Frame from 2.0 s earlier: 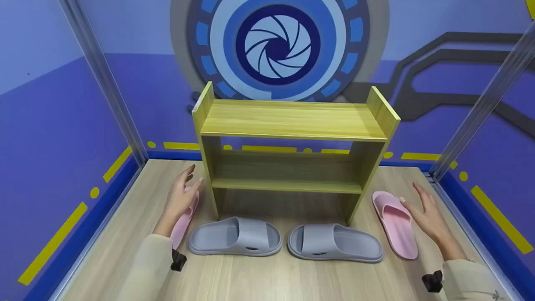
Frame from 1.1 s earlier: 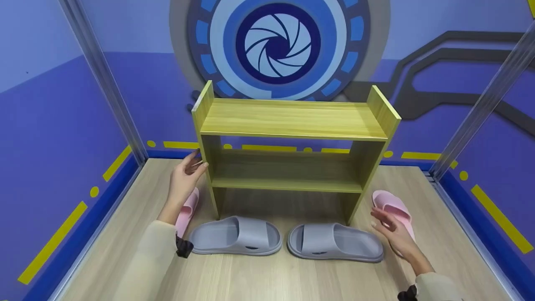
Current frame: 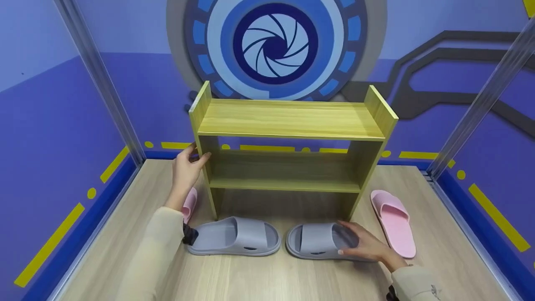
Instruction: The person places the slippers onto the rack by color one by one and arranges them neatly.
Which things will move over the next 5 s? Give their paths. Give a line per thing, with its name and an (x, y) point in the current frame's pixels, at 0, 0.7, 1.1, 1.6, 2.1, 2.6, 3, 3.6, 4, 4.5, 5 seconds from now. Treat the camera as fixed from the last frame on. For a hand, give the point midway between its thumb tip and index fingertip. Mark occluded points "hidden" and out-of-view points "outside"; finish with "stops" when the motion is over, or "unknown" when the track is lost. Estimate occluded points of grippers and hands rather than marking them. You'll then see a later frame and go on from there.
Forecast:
grey slipper: (333, 242) (332, 243) (333, 244) (334, 240) (336, 236) (340, 227) (343, 220) (347, 211) (348, 203) (354, 184) (358, 158)
right hand: (341, 238) (335, 240) (335, 241) (338, 238) (339, 233) (343, 223) (346, 216) (349, 207) (351, 199) (359, 180) (365, 154)

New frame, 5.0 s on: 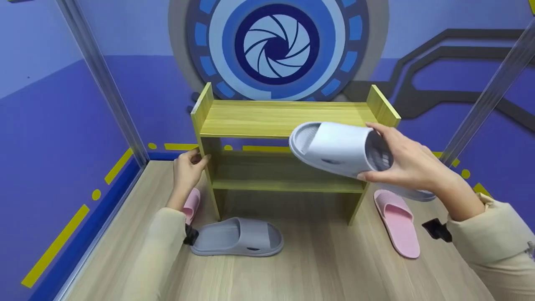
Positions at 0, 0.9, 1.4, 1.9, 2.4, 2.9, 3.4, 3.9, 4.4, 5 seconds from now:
grey slipper: (360, 158) (351, 131) (350, 131) (336, 126) (327, 120) (320, 119) stops
right hand: (367, 153) (356, 122) (357, 120) (340, 115) (331, 109) (324, 109) (319, 108) (331, 99) (377, 92) (391, 131)

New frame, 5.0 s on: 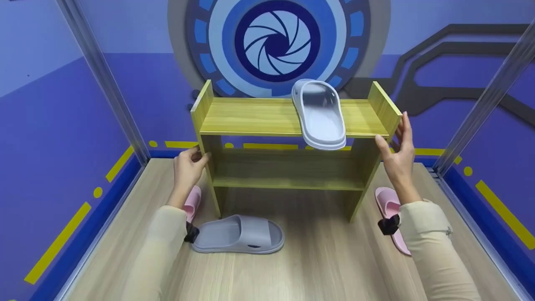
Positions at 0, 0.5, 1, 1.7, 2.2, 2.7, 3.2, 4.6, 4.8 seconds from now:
grey slipper: (237, 236) (237, 236) (237, 236) (237, 236) (237, 236) (237, 236) (237, 235) (248, 223) (249, 220)
left hand: (212, 154) (212, 154) (214, 159) (221, 204) (237, 229) (236, 234) (236, 235) (246, 222) (247, 219)
right hand: (393, 128) (371, 159) stops

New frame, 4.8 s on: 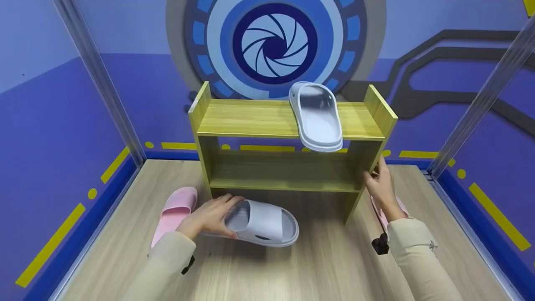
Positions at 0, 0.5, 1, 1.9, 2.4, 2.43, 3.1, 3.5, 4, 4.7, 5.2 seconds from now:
grey slipper: (246, 222) (247, 217) (246, 210) (242, 192) (234, 176) (234, 175) (228, 156) (227, 147) (230, 132) (239, 127) (244, 122)
left hand: (244, 220) (245, 214) (244, 208) (241, 190) (234, 175) (233, 174) (226, 155) (225, 146) (228, 131) (237, 125) (242, 120)

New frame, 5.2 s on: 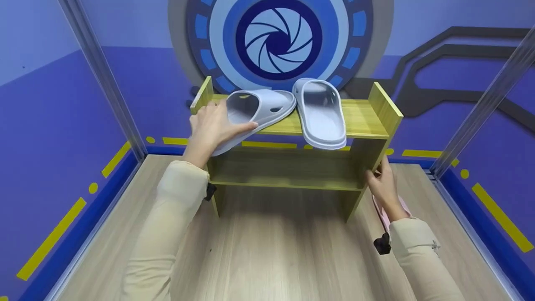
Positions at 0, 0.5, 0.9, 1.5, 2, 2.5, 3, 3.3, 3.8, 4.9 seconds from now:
grey slipper: (247, 118) (245, 118) (245, 118) (251, 119) (262, 115) stops
left hand: (245, 116) (240, 119) (221, 132) (234, 139) (257, 131) (263, 128) (260, 127) (239, 126) (200, 145) (187, 206)

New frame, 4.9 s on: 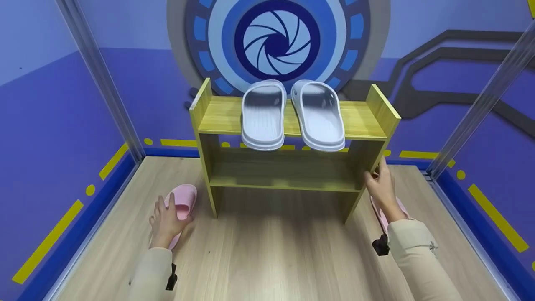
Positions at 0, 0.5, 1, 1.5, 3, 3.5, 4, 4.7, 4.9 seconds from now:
pink slipper: (175, 217) (175, 217) (175, 217) (175, 217) (176, 220) (177, 230) (182, 237) (202, 229) (209, 226)
left hand: (186, 207) (178, 219) (173, 226) (174, 227) (171, 234) (167, 240) (171, 244) (196, 234) (203, 233)

